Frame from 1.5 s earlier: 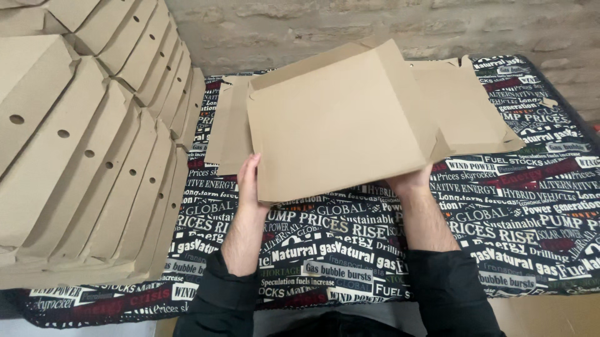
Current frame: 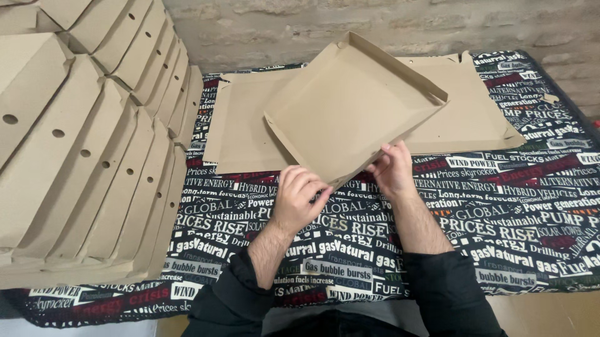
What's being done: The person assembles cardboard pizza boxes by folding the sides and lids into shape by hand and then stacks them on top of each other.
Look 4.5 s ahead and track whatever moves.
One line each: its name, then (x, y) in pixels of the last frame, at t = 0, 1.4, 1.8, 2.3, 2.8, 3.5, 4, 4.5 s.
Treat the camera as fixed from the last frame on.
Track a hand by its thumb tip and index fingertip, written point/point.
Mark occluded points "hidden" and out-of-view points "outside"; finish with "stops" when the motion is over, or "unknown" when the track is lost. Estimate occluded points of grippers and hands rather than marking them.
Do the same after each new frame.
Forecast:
cardboard pizza box base tray: (354, 110) (270, 153) (264, 154) stops
cardboard pizza box lid with finger hole: (459, 108) (459, 108) (432, 105) (426, 102) (428, 114) hidden hidden hidden
left hand: (332, 188)/(327, 186) (337, 197)/(323, 198) (366, 217)/(359, 209) unknown
right hand: (384, 143)/(386, 139) (394, 151)/(405, 139) (401, 147)/(405, 148) (417, 137)/(417, 138) (432, 107)/(433, 106) (411, 162)/(415, 158) (407, 162)/(409, 160) (406, 174)/(409, 173)

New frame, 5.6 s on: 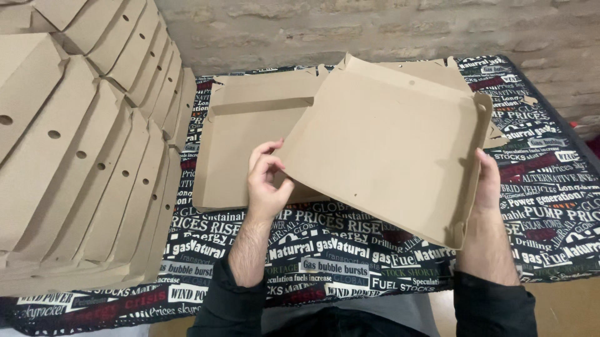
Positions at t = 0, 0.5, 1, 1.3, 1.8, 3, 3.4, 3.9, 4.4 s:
cardboard pizza box lid with finger hole: (389, 148) (388, 100) (376, 114) (376, 114) (373, 109) (372, 113) (373, 115) (371, 131) (370, 142)
left hand: (291, 179)/(282, 172) (338, 193)/(332, 166) (332, 191)/(327, 190) (331, 192)/(329, 192) (335, 187)/(335, 186) (342, 194)/(338, 177) (336, 190)/(331, 183) (292, 179)/(289, 173) (287, 183)/(282, 177)
right hand: (475, 141)/(453, 138) (419, 142)/(418, 132) (402, 143)/(406, 137) (404, 142)/(408, 136) (398, 146)/(404, 138) (398, 146)/(401, 140) (396, 142)/(398, 135) (457, 146)/(413, 127) (448, 148)/(420, 141)

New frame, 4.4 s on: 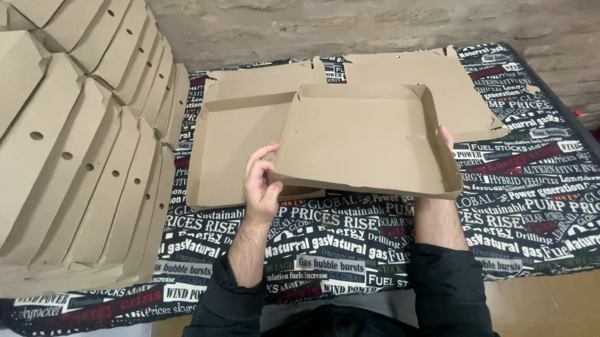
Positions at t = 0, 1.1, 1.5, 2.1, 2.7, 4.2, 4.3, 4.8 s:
cardboard pizza box lid with finger hole: (364, 139) (360, 114) (363, 118) (362, 116) (356, 111) (343, 101) (341, 104) (341, 117)
left hand: (279, 182)/(273, 177) (347, 198)/(344, 186) (339, 199)/(334, 201) (340, 197)/(336, 199) (339, 194)/(338, 193) (299, 171)/(282, 154) (300, 172)/(277, 149) (277, 162)/(257, 145)
right hand: (445, 143)/(416, 135) (397, 139)/(402, 132) (399, 137)/(404, 133) (399, 138)/(404, 134) (391, 137)/(396, 132) (401, 138)/(402, 125) (398, 141)/(398, 127) (461, 121)/(413, 102)

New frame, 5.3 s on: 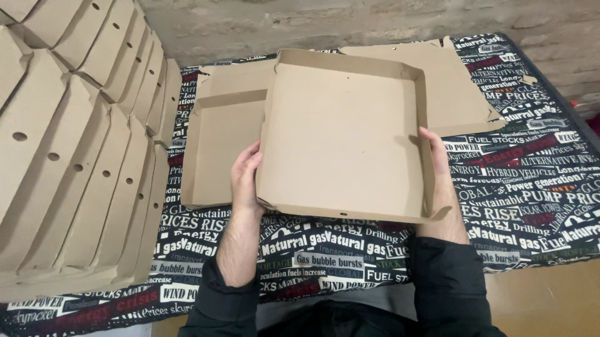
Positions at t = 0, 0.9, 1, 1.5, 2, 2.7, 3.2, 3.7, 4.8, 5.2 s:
cardboard pizza box base tray: (225, 148) (225, 148) (225, 148) (225, 148) (225, 148) (225, 148) (215, 155) (201, 160) (172, 183) (174, 186)
cardboard pizza box lid with finger hole: (345, 137) (352, 108) (352, 109) (350, 105) (361, 101) (433, 66) (357, 53) (276, 40) (231, 113) (225, 108)
left hand: (259, 155)/(260, 142) (343, 197)/(328, 189) (340, 194)/(328, 193) (339, 191)/(332, 192) (333, 193)/(326, 189) (222, 211)/(170, 183) (219, 206)/(188, 191) (219, 205)/(186, 191) (219, 207)/(191, 187) (219, 207)/(192, 187)
right hand: (422, 130)/(411, 130) (394, 128)/(393, 134) (392, 128)/(392, 133) (389, 134)/(391, 133) (401, 133)/(402, 129) (437, 101)/(468, 89) (370, 74)/(384, 54) (305, 84)/(311, 52) (245, 131)/(243, 111) (244, 132)/(242, 115)

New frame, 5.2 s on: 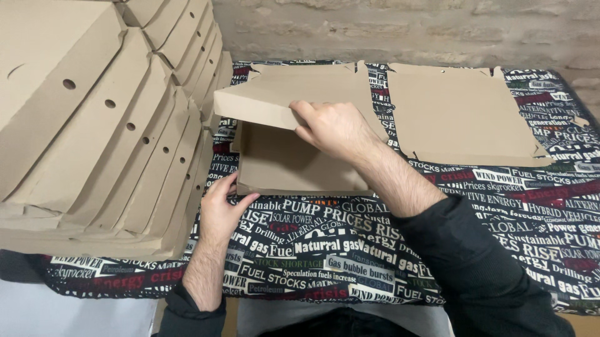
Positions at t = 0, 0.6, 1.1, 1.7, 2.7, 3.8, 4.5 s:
cardboard pizza box base tray: (295, 164) (293, 181) hidden hidden hidden hidden hidden
cardboard pizza box lid with finger hole: (286, 103) (298, 118) (305, 135) (310, 137) (310, 139) (308, 115) outside
left hand: (257, 197)/(236, 174) (253, 192)/(234, 173) (248, 195)/(218, 166) (254, 201)/(249, 171) (259, 210)/(251, 174) (274, 168)/(253, 155) outside
right hand: (300, 128)/(300, 112) (299, 160)/(289, 137) (308, 188)/(291, 168) (373, 161)/(375, 143) (373, 193)/(371, 158) (402, 157)/(382, 148) (372, 169)/(357, 176)

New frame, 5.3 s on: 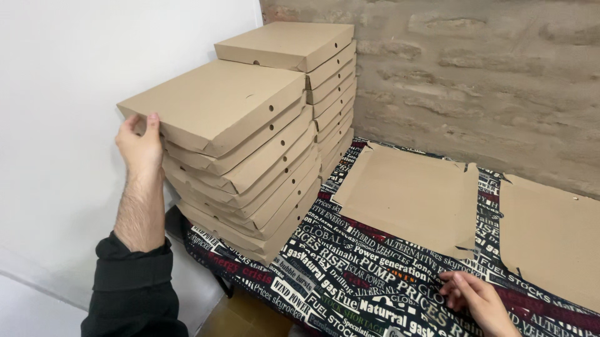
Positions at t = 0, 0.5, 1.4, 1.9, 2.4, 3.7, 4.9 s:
cardboard pizza box lid with finger hole: (220, 101) (354, 98) (354, 98) (354, 98) (354, 98) (354, 98) hidden
cardboard pizza box base blank: (412, 197) (412, 197) (411, 188) (437, 213) (462, 243) (536, 241) (478, 238)
left hand: (153, 114)/(137, 117) (377, 220)/(377, 213) (418, 237)/(417, 236) (436, 251)/(427, 246) (456, 313)/(431, 278) (457, 278)/(456, 273) (382, 221)/(389, 222)
right hand: (457, 276)/(440, 277) (464, 285)/(460, 286) (465, 277)/(460, 280) (518, 270)/(501, 265) (532, 278)/(517, 271) (550, 283)/(534, 273) (583, 276)/(529, 268)

